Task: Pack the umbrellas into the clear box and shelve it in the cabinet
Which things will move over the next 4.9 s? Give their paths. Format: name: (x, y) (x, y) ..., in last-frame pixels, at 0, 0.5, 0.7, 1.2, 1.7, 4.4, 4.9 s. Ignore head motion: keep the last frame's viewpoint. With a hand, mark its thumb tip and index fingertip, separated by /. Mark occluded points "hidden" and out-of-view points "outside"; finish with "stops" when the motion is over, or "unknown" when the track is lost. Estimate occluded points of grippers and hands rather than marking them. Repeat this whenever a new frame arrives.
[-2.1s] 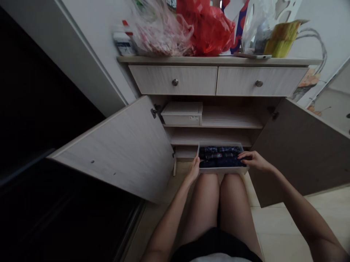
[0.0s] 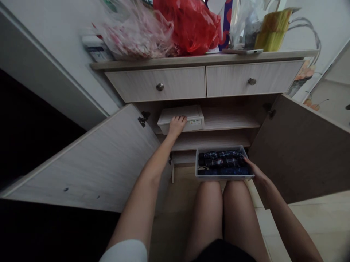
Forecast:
clear plastic box: (223, 164) (224, 164) (223, 163) (240, 150) (235, 148) hidden hidden
white plastic drawer case: (182, 119) (186, 122) (186, 123) (176, 141) (182, 144) (210, 120) (209, 115)
bunch of dark folded umbrellas: (223, 162) (223, 162) (222, 161) (240, 147) (235, 144) hidden hidden
left hand: (185, 121)/(188, 119) (164, 118)/(170, 125) (165, 121)/(168, 127) (147, 141)/(155, 144) (152, 144)/(162, 147) (192, 130)/(192, 129) (193, 122)/(193, 122)
right hand: (243, 158)/(237, 158) (243, 158)/(238, 158) (243, 158)/(238, 157) (262, 146)/(255, 147) (255, 139)/(247, 140) (231, 129)/(232, 126) (228, 120)/(228, 119)

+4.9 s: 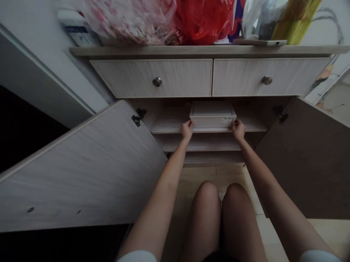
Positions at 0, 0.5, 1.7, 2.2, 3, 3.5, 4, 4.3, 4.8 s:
light wood cabinet door: (85, 173) (85, 173) (85, 173) (85, 173) (159, 147) (174, 139) (174, 136) (174, 135) (173, 133)
light wood cabinet door: (307, 160) (307, 160) (307, 160) (307, 160) (268, 147) (249, 138) (246, 134) stops
left hand: (194, 122)/(194, 123) (194, 116)/(194, 117) (178, 125)/(181, 126) (109, 212)/(90, 195) (162, 180)/(160, 175) (201, 141)/(200, 140) (206, 130)/(205, 130) (206, 127)/(205, 127) (206, 124)/(206, 124)
right hand: (233, 122)/(233, 120) (231, 116)/(230, 116) (246, 133)/(246, 129) unknown

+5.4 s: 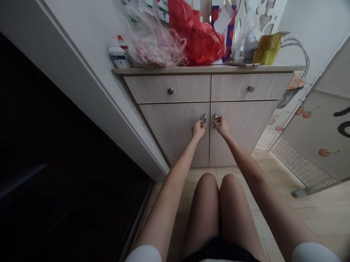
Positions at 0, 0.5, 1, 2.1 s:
light wood cabinet door: (179, 133) (179, 133) (179, 133) (174, 142)
light wood cabinet door: (240, 132) (240, 132) (240, 132) (248, 138)
left hand: (206, 125)/(205, 123) (196, 130)/(195, 121) (205, 130)/(203, 123) (188, 153)/(187, 152)
right hand: (213, 120)/(216, 120) (230, 129)/(225, 120) (222, 127)/(220, 122) (238, 146)/(239, 144)

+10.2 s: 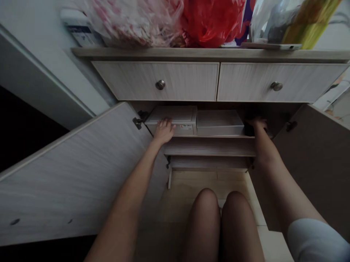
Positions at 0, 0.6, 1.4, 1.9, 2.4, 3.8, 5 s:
light wood cabinet door: (82, 177) (82, 177) (82, 177) (82, 177) (113, 182) (176, 142) (174, 146)
light wood cabinet door: (312, 171) (312, 171) (312, 171) (312, 171) (305, 173) (252, 141) (258, 149)
right hand: (244, 120)/(260, 117) (246, 123)/(248, 117) (245, 133)/(243, 124) unknown

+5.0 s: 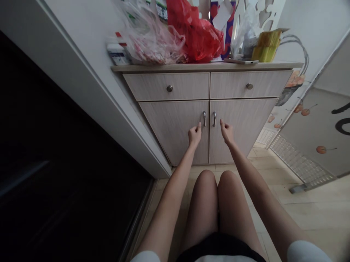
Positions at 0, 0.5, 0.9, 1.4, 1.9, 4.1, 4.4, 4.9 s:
light wood cabinet door: (178, 131) (178, 131) (178, 131) (178, 131) (179, 137) (120, 153) stops
light wood cabinet door: (240, 130) (240, 130) (240, 130) (238, 130) (243, 134) (293, 149) stops
left hand: (200, 123)/(200, 133) (195, 127)/(201, 140) (200, 124)/(202, 136) (206, 121)/(206, 122) (200, 135)/(201, 137) (97, 187)/(97, 178) (199, 126)/(199, 124) (198, 122)/(200, 124)
right hand: (221, 119)/(223, 129) (227, 125)/(224, 137) (220, 124)/(222, 132) (212, 117)/(211, 121) (221, 131)/(222, 136) outside (236, 120)/(234, 120) (230, 119)/(230, 120)

